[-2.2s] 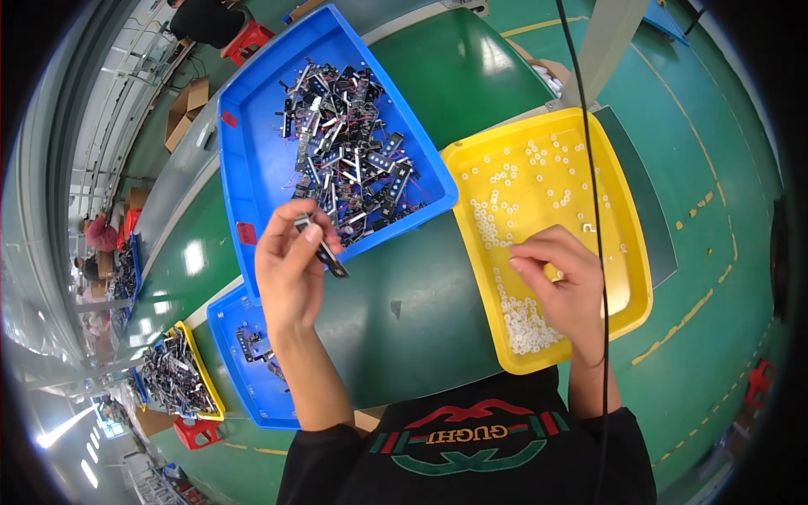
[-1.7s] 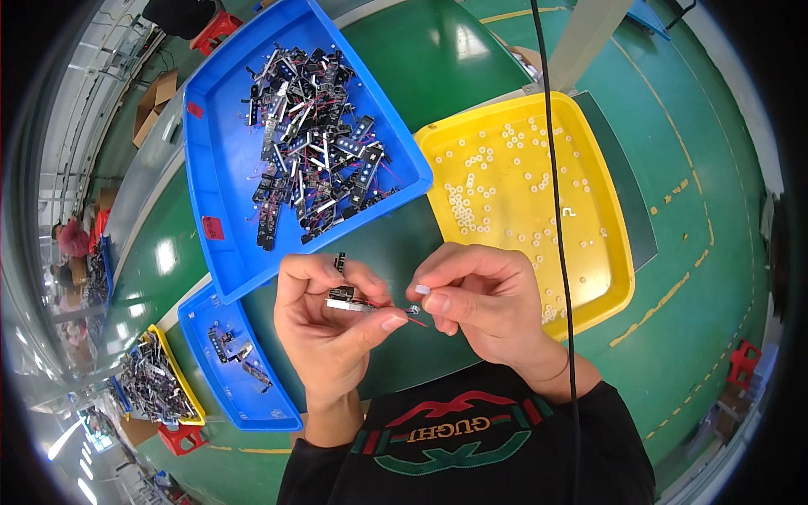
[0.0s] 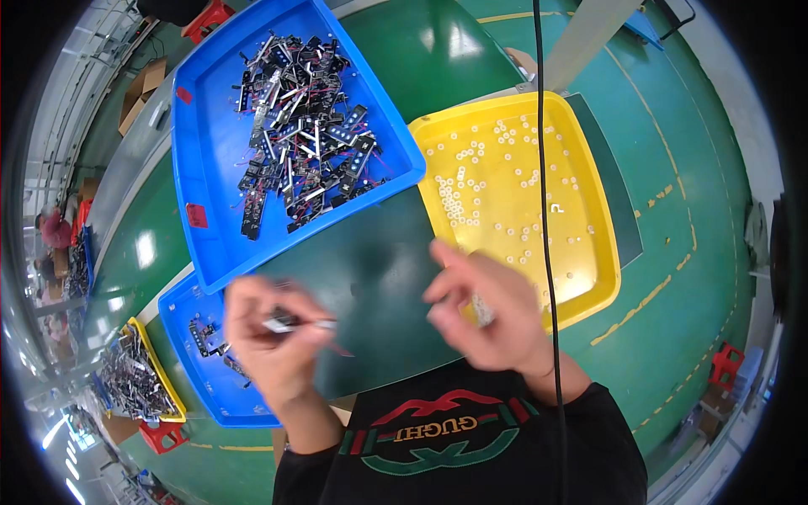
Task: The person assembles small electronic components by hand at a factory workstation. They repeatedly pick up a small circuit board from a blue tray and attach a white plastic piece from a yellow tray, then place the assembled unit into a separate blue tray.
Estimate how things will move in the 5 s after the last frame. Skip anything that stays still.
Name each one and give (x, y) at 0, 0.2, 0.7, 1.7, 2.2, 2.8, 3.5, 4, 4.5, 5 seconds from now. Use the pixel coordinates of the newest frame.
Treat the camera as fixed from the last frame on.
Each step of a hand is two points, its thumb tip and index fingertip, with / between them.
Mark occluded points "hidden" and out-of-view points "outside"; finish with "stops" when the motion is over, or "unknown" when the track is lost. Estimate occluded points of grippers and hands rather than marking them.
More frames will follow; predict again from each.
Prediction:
black circuit board with wires: (283, 321) (173, 356) hidden hidden hidden hidden hidden hidden hidden hidden
black circuit board with wires: hidden hidden hidden (302, 173) (428, 315) (428, 334) (429, 336) (431, 346) (415, 336) (203, 351)
small white plastic cap: hidden hidden hidden (498, 250) (444, 265) (442, 298) (447, 298) (450, 311) (424, 303) hidden
left hand: (325, 322)/(276, 291) (187, 336)/(170, 334) (185, 306)/(173, 304) (299, 164)/(301, 140) (432, 300)/(433, 294) (440, 314)/(440, 321) (439, 318)/(435, 318) (439, 326)/(436, 329) (407, 312)/(406, 315) (193, 349)/(198, 355)
right hand: (446, 299)/(433, 258) (531, 242)/(533, 216) (536, 239)/(531, 226) (502, 255)/(505, 237) (456, 268)/(460, 243) (456, 303)/(469, 276) (453, 319)/(463, 277) (450, 335)/(455, 280) (429, 324)/(430, 271) (546, 227)/(555, 195)

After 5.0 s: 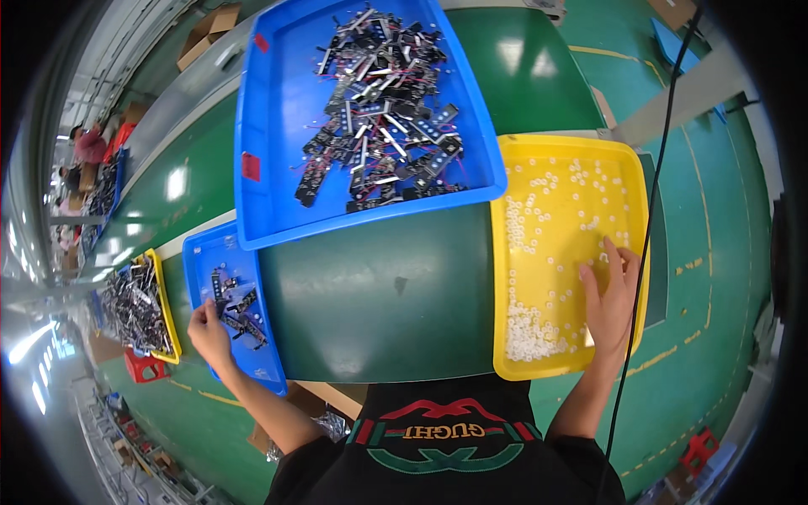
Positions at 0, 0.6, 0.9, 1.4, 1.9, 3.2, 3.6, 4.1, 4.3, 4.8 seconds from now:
black circuit board with wires: hidden hidden (340, 153) (327, 186) (426, 277) (436, 325) (264, 279) (220, 306) hidden hidden
black circuit board with wires: (309, 184) (309, 184) (309, 184) (309, 184) (309, 184) (309, 184) (309, 184) (309, 184) (309, 184) (323, 165)
small white plastic cap: hidden hidden (602, 260) (558, 266) (473, 317) (504, 315) hidden hidden hidden hidden
left hand: (209, 298)/(212, 305) (325, 188)/(301, 175) (361, 168)/(335, 139) (332, 197)/(326, 154) (436, 301)/(439, 262) (464, 337)/(474, 308) (276, 285)/(266, 266) (215, 305)/(207, 301) (225, 279)/(214, 269) (333, 185)/(299, 147)
right hand: (589, 270)/(605, 243) (593, 272)/(593, 260) (598, 277)/(602, 263) (558, 272)/(565, 258) (480, 321)/(481, 305) (500, 320)/(509, 302) (557, 275)/(564, 254) (592, 269)/(594, 261) (588, 272)/(592, 269) (553, 290)/(555, 285)

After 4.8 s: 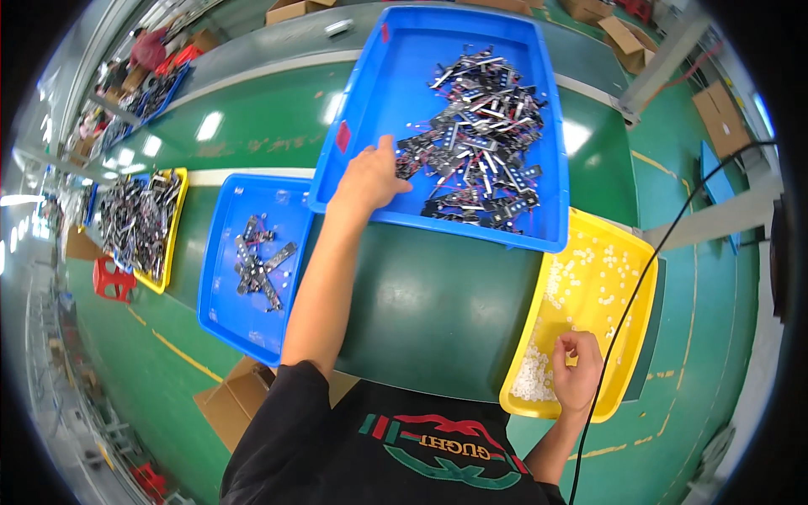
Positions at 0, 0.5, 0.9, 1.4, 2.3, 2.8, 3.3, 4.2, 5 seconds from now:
black circuit board with wires: (404, 167) (379, 164) (456, 205) (506, 282) (501, 298) (498, 299) (491, 306) hidden hidden
small white plastic cap: hidden hidden (527, 328) (552, 318) (526, 334) (521, 336) (531, 331) hidden hidden
left hand: (406, 188)/(388, 141) (377, 169)/(372, 132) (421, 190)/(436, 181) (511, 326)/(524, 271) (510, 343)/(507, 313) (510, 337)/(504, 317) (507, 337)/(501, 320) (270, 205)/(260, 197) (391, 161)/(387, 153)
right hand: (562, 344)/(567, 340) (552, 345)/(560, 340) (527, 333)/(537, 328) (548, 329)/(560, 313) (526, 341)/(540, 329) (516, 348)/(537, 332) (526, 342)/(551, 331) (569, 330)/(573, 315) (573, 329)/(580, 325)

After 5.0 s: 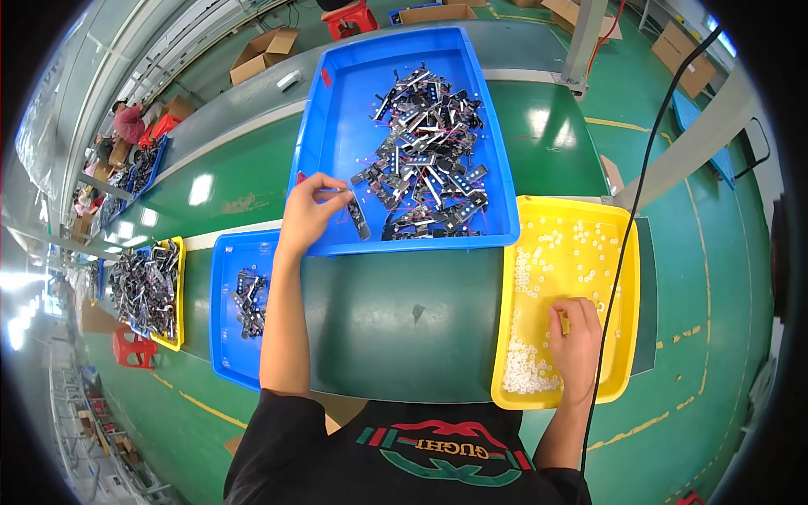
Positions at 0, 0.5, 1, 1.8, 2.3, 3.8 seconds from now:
black circuit board with wires: (357, 216) (406, 231) (440, 287) (458, 324) (460, 325) hidden
left hand: (347, 197)/(342, 191) (390, 249)/(390, 216) (449, 310)/(419, 281) (463, 331)/(437, 326) (465, 333)/(440, 329) (235, 306)/(223, 292)
right hand: (557, 313)/(562, 308) (478, 329)/(479, 316) (470, 321)/(479, 304) (470, 338)/(477, 315) (470, 336)/(481, 324) (548, 315)/(554, 277)

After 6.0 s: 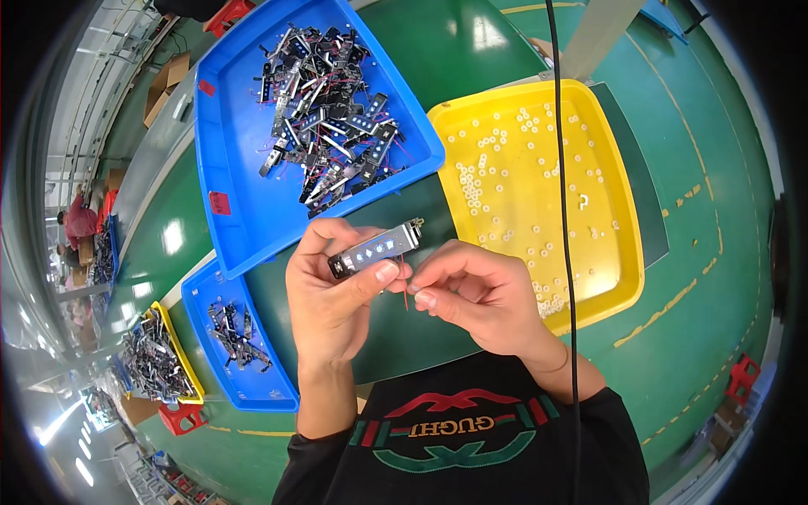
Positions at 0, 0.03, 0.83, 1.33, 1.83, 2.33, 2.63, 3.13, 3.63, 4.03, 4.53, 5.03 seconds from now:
black circuit board with wires: (374, 251) (374, 253) (366, 268) (374, 296) (345, 303) (199, 333) hidden hidden hidden hidden hidden hidden
black circuit board with wires: hidden hidden hidden hidden hidden hidden hidden (307, 165) (313, 197) (381, 264) (419, 295) (410, 307)
small white plastic cap: (413, 289) (414, 290) (424, 302) (432, 298) (393, 290) hidden hidden hidden hidden hidden hidden hidden
small white plastic cap: hidden hidden hidden hidden hidden hidden hidden hidden (474, 233) (462, 249) (464, 284) (454, 304)
left hand: (387, 265)/(358, 229) (388, 267)/(358, 228) (385, 284)/(357, 244) (399, 316)/(363, 292) (361, 313)/(341, 283) (206, 325)/(200, 326) (207, 301)/(194, 299) (320, 160)/(313, 149) (252, 204)/(275, 190) (322, 263)/(345, 249) (376, 297)/(379, 275) (381, 299)/(387, 277)
right hand: (425, 299)/(418, 284) (427, 300)/(419, 285) (423, 312)/(431, 297) (430, 309)/(446, 284) (415, 302)/(422, 281) (508, 228)/(495, 191) (509, 228)/(492, 199) (515, 222)/(502, 200) (478, 243)/(477, 217) (466, 260)/(472, 234) (466, 288)/(462, 264) (455, 313)/(450, 295)

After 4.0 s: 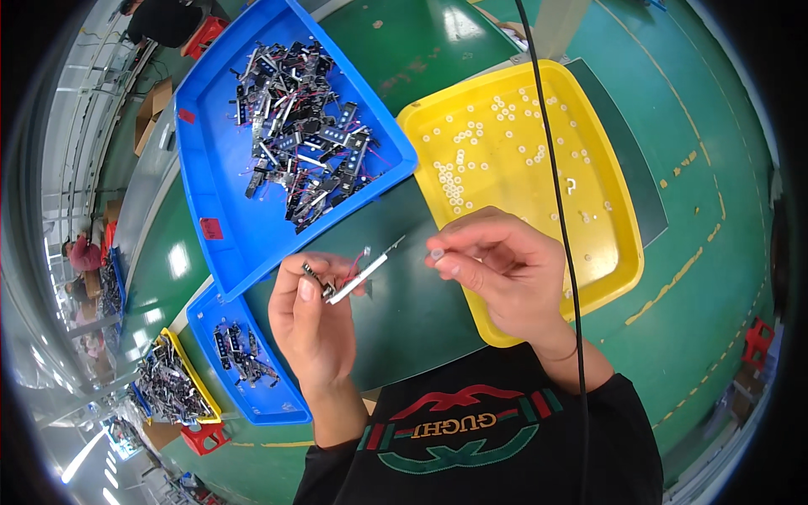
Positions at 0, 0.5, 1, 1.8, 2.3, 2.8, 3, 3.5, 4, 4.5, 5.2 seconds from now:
black circuit board with wires: (357, 278) (396, 306) (389, 318) (400, 330) (220, 316) (222, 342) hidden hidden hidden hidden hidden
black circuit board with wires: hidden hidden hidden hidden (251, 183) (251, 183) (251, 183) (256, 183) (249, 209) (242, 202) (338, 312)
small white plastic cap: (437, 254) (437, 292) (430, 313) (426, 309) hidden hidden hidden hidden hidden hidden hidden
small white plastic cap: hidden hidden hidden hidden hidden hidden hidden hidden hidden (483, 205) (400, 284)
left hand: (299, 284)/(322, 266) (351, 312)/(355, 290) (358, 314)/(364, 290) (371, 335)/(373, 314) (233, 331)/(228, 328) (216, 347)/(210, 350) (201, 320)/(188, 319) (301, 199)/(282, 182) (267, 206)/(258, 183) (202, 204)/(212, 196) (349, 291)/(343, 252)
right hand: (443, 265)/(445, 238) (441, 295)/(431, 273) (432, 322)/(422, 305) (426, 315)/(448, 297) (481, 238)/(473, 198) (479, 218)/(468, 187) (474, 223)/(465, 207) (490, 220)/(474, 212) (501, 212)/(488, 201) (491, 213)/(490, 199) (414, 289)/(397, 274)

